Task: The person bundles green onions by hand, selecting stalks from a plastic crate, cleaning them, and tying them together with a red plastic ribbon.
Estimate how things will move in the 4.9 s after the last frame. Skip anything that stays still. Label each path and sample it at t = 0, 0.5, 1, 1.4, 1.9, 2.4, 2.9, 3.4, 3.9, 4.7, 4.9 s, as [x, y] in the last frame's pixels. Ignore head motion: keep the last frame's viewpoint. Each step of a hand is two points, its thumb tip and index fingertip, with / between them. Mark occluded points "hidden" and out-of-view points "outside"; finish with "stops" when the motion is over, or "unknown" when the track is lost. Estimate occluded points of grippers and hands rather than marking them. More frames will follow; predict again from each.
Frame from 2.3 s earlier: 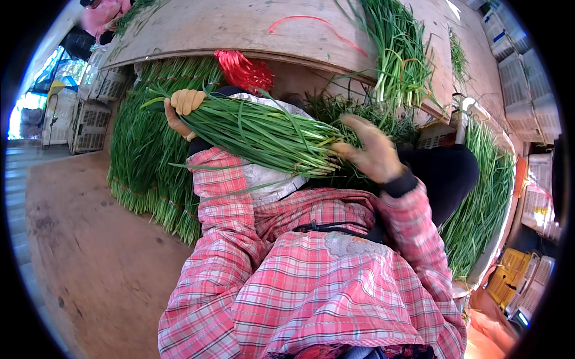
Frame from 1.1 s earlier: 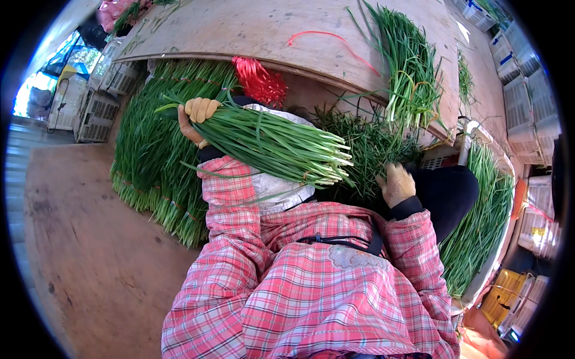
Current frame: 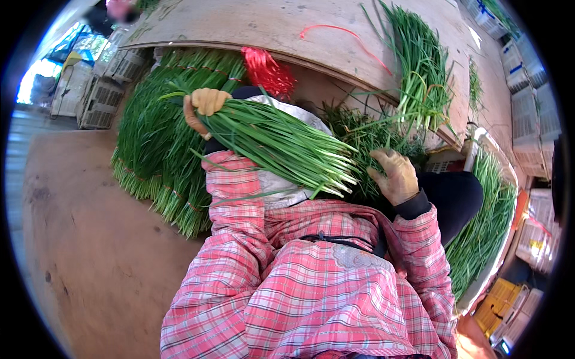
bunch of green onions: [274, 142] [272, 137] [265, 131] [268, 135] [265, 137] [269, 138] [265, 137] [266, 138] [264, 139] [269, 141] [274, 142]
left hand: [186, 101]/[195, 110] [197, 89]/[207, 101] [198, 86]/[210, 99] [198, 89]/[209, 101] [195, 88]/[205, 102] [180, 108]/[188, 117] [181, 120]/[186, 125] [185, 132]/[185, 128] [179, 117]/[187, 127] stops
right hand: [374, 170]/[375, 158] [307, 113]/[311, 100] [284, 106]/[286, 98] [288, 83]/[287, 83] [304, 73]/[297, 78] [482, 136]/[477, 129] [332, 157]/[344, 123] [350, 162]/[352, 138] [342, 139]/[346, 133] [377, 134]/[373, 128] [398, 123]/[394, 119]

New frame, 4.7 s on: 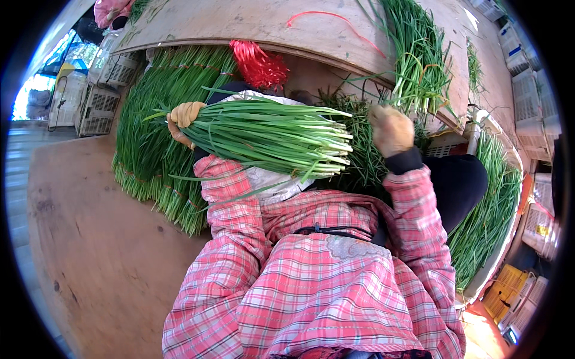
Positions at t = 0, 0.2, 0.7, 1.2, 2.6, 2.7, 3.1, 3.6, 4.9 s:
left hand: [166, 120]/[175, 128] [168, 118]/[177, 125] [169, 114]/[178, 123] [171, 128]/[180, 130] [173, 114]/[179, 122] [173, 118]/[179, 124] [182, 144]/[176, 129] stops
right hand: [370, 119]/[366, 113] [390, 106]/[386, 102] [292, 115]/[289, 102] [366, 137]/[370, 128] [319, 141]/[327, 135] [326, 150]/[332, 148] [362, 141]/[368, 133] [365, 146]/[369, 138] [420, 144]/[415, 132]

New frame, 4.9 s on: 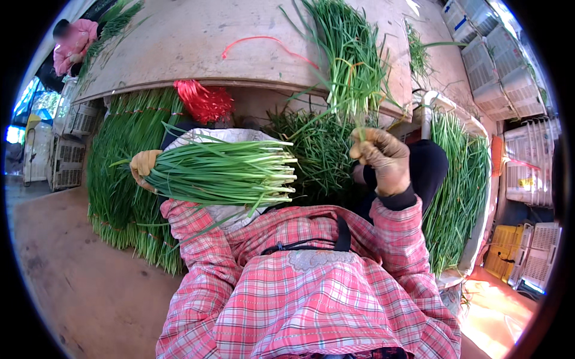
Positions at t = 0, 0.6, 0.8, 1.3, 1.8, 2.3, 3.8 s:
left hand: [144, 188]/[139, 175] [145, 183]/[139, 174] [144, 188]/[140, 183] [146, 188]/[139, 176] [144, 183]/[138, 173] [149, 192]/[137, 177] [133, 164]/[139, 173]
right hand: [364, 144]/[358, 133] [287, 162]/[291, 164] [329, 158]/[330, 158] [287, 169]/[291, 166] [274, 165]/[271, 151] [310, 163]/[310, 156] [313, 158]/[294, 147]

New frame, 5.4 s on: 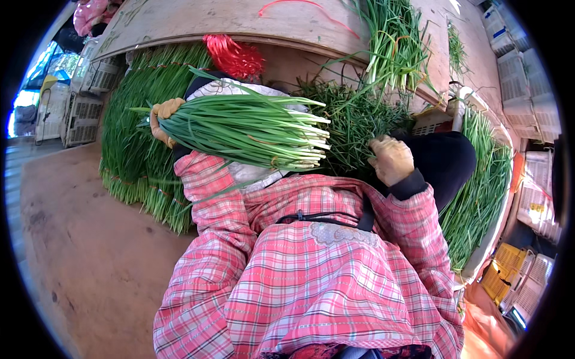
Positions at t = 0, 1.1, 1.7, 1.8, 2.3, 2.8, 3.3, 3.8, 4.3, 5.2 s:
bunch of green onions: [243, 128] [234, 109] [238, 108] [238, 108] [237, 111] [237, 109] [232, 113] [243, 111] stops
right hand: [365, 156]/[365, 145] [306, 131]/[309, 115] [303, 131]/[306, 122] [329, 125]/[328, 123] [319, 129]/[319, 124] [299, 128]/[303, 120] [318, 123]/[325, 112] [350, 141]/[351, 135] [353, 132]/[358, 131] [375, 132]/[373, 133]

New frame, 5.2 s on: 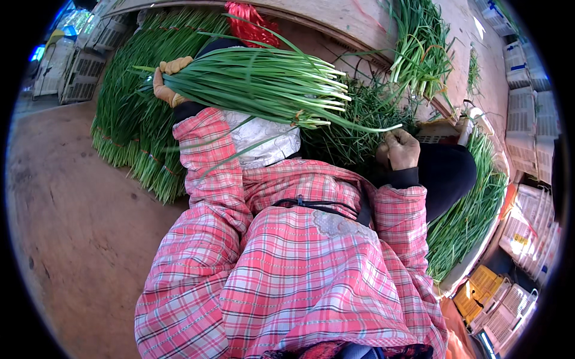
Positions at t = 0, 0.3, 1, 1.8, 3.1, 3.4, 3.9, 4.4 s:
bunch of green onions: [252, 83] [252, 83] [245, 81] [251, 85] [215, 71] [200, 63] [204, 62] [213, 63]
left hand: [155, 69]/[161, 75] [156, 67]/[162, 78] [163, 57]/[174, 32] [158, 63]/[163, 58] [161, 54]/[174, 37] [146, 78]/[181, 22] [199, 53]/[203, 21] [212, 50]/[218, 24]
right hand: [384, 130]/[380, 130] [428, 127]/[419, 123] [320, 76]/[321, 72] [359, 107]/[365, 104] [244, 96]/[263, 52] [240, 85]/[265, 61] [234, 82]/[260, 62] [193, 8]/outside

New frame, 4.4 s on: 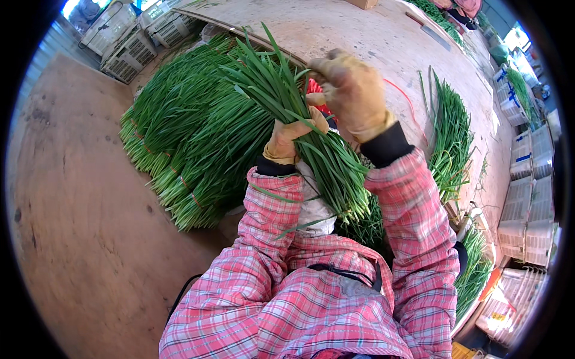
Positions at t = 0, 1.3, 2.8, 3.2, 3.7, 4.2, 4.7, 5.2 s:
bunch of green onions: [305, 135] [308, 154] [305, 149] [307, 149] [307, 151] [309, 147] [313, 152] [307, 144]
left hand: [312, 125]/[319, 100] [239, 103]/[247, 100] [233, 108]/[242, 99] [243, 105]/[250, 98] [235, 108]/[242, 100] [242, 106]/[250, 100] [243, 107]/[253, 100] [233, 111]/[243, 105]
right hand: [321, 83]/[317, 69] [460, 216]/[463, 205] [349, 206]/[360, 200] [342, 201]/[341, 194] [434, 253]/[428, 253] [359, 205]/[352, 205] [359, 204]/[356, 207] [372, 216]/[376, 204]

